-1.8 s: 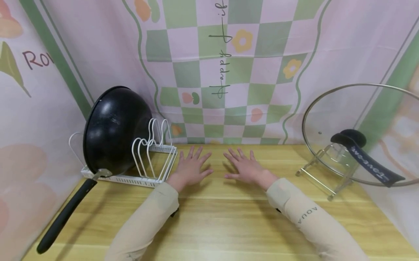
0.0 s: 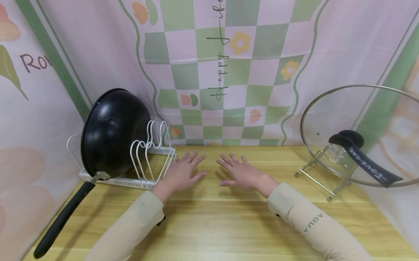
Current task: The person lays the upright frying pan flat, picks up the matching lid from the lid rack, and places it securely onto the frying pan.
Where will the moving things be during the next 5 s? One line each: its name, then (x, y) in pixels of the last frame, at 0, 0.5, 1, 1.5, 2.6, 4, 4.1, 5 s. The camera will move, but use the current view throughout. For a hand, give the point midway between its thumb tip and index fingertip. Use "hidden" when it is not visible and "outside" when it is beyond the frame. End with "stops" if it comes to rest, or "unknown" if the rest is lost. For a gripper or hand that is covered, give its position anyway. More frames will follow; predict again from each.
left hand: (214, 164) (211, 164) (206, 163) (201, 159) (176, 141) (157, 142) (157, 142) (155, 146)

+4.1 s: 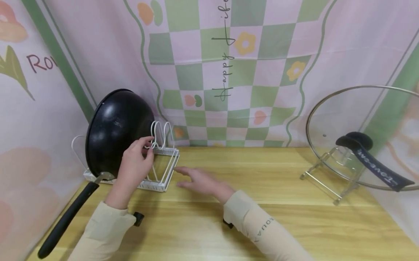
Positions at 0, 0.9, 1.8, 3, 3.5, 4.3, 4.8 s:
right hand: (184, 176) (174, 173) (166, 178) (167, 182) stops

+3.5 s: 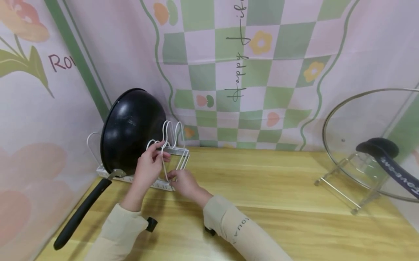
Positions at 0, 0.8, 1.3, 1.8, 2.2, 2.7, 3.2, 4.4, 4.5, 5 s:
black frying pan: (130, 135) (130, 135) (132, 135) (134, 136) (135, 136) (137, 136) (140, 136) (148, 135) stops
white wire pan rack: (145, 162) (145, 163) (146, 162) (147, 163) (147, 163) (148, 163) (150, 163) (153, 161) stops
left hand: (172, 148) (172, 148) (174, 148) (177, 148) (179, 147) (181, 147) (184, 146) (193, 144) (193, 144) (196, 143)
right hand: (176, 182) (176, 182) (178, 182) (180, 183) (182, 182) (184, 182) (187, 181) (195, 177) stops

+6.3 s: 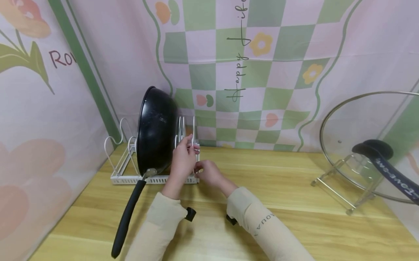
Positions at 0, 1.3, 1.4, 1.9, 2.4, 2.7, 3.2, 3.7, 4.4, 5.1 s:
black frying pan: (156, 133) (164, 133) (164, 133) (167, 132) (169, 133) (171, 132) (173, 134) (176, 133) (179, 134) (182, 134)
white wire pan rack: (156, 160) (162, 160) (162, 160) (164, 160) (165, 160) (166, 160) (168, 160) (169, 161) (172, 161) (174, 162)
left hand: (202, 140) (208, 139) (209, 139) (211, 138) (213, 138) (214, 137) (216, 138) (218, 138) (221, 138) (224, 138)
right hand: (202, 174) (209, 173) (209, 172) (212, 172) (213, 172) (214, 172) (216, 172) (218, 172) (221, 172) (224, 172)

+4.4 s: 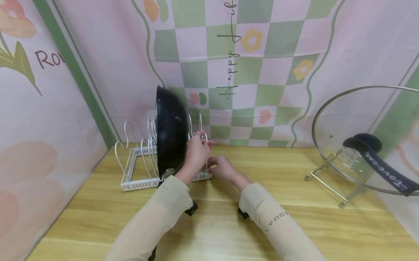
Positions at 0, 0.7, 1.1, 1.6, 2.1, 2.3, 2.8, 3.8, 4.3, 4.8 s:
left hand: (215, 136) (218, 136) (218, 136) (219, 135) (219, 134) (220, 133) (220, 132) (226, 135) (225, 138) (222, 144)
right hand: (215, 170) (218, 170) (219, 170) (220, 169) (220, 168) (220, 167) (221, 166) (218, 163) (221, 160) (224, 162)

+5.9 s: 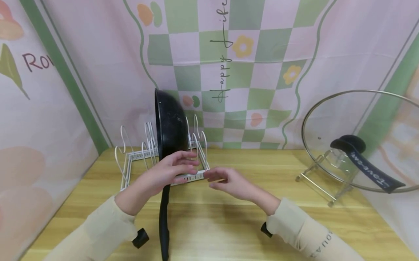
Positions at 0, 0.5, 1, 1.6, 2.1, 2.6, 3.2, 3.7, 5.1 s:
left hand: (204, 163) (192, 169) (180, 176) (170, 180) (169, 182) (176, 185) (185, 189) (182, 191) (181, 195)
right hand: (215, 180) (212, 190) (205, 203) (194, 214) (184, 222) (178, 224) (170, 233) (167, 232) (169, 230)

